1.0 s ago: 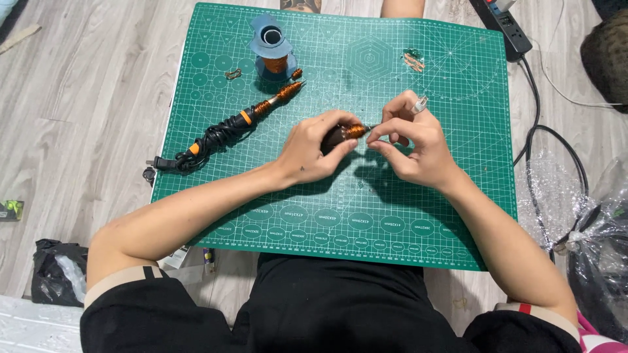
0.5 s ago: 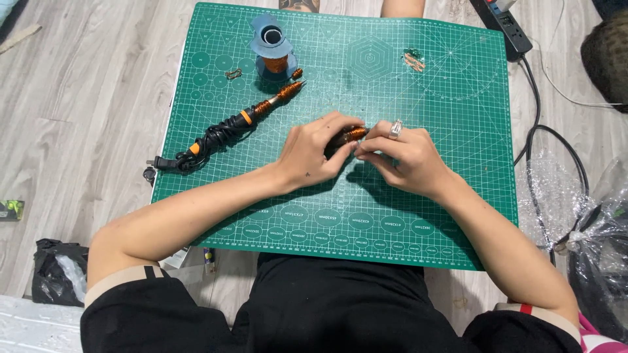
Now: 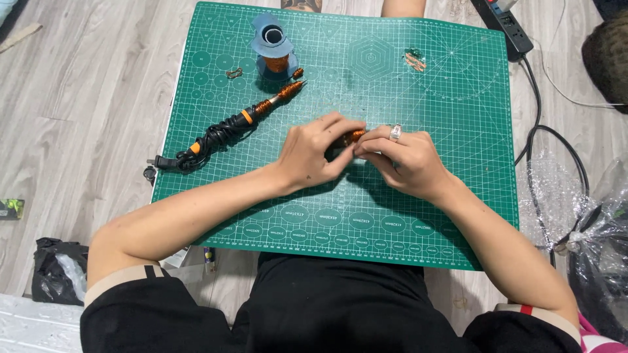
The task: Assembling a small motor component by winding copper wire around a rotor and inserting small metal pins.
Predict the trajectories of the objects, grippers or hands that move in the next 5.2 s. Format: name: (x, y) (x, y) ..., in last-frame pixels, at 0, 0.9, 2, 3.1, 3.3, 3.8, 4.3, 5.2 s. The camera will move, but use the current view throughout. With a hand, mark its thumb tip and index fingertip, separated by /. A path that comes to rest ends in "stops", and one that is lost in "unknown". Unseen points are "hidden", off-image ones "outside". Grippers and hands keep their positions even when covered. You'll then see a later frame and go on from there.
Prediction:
dark rotor with copper windings and metal shaft: (338, 144) (339, 154) (351, 165) (345, 145) (348, 157) (355, 174) stops
left hand: (355, 145)/(362, 129) (362, 161)/(370, 147) (373, 180)/(378, 179) (362, 163)/(366, 157) (363, 182)/(368, 177) (366, 198)/(369, 204) (367, 207)/(369, 210) (372, 201)/(371, 203)
right hand: (362, 146)/(363, 153) (368, 143)/(367, 137) (365, 149)/(366, 145) (370, 158)/(371, 156) (359, 161)/(364, 160) (367, 133)/(364, 127) (360, 141)/(356, 126) (363, 137)/(365, 122)

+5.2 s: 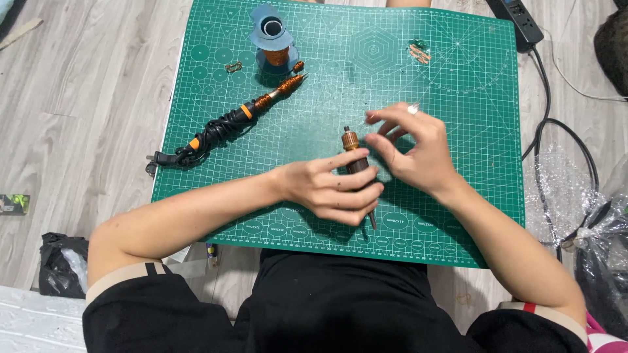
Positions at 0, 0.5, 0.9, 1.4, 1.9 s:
dark rotor with copper windings and metal shaft: (357, 171) (360, 176) (364, 185) (367, 190) (361, 180)
left hand: (373, 199)/(372, 201) (372, 207)/(370, 205) (369, 214)/(369, 215) (368, 214)/(367, 219) (372, 207)/(375, 206)
right hand: (363, 133)/(366, 117) (371, 124)/(378, 116) (364, 133)/(357, 112) (367, 137)/(364, 121) (381, 114)/(380, 103)

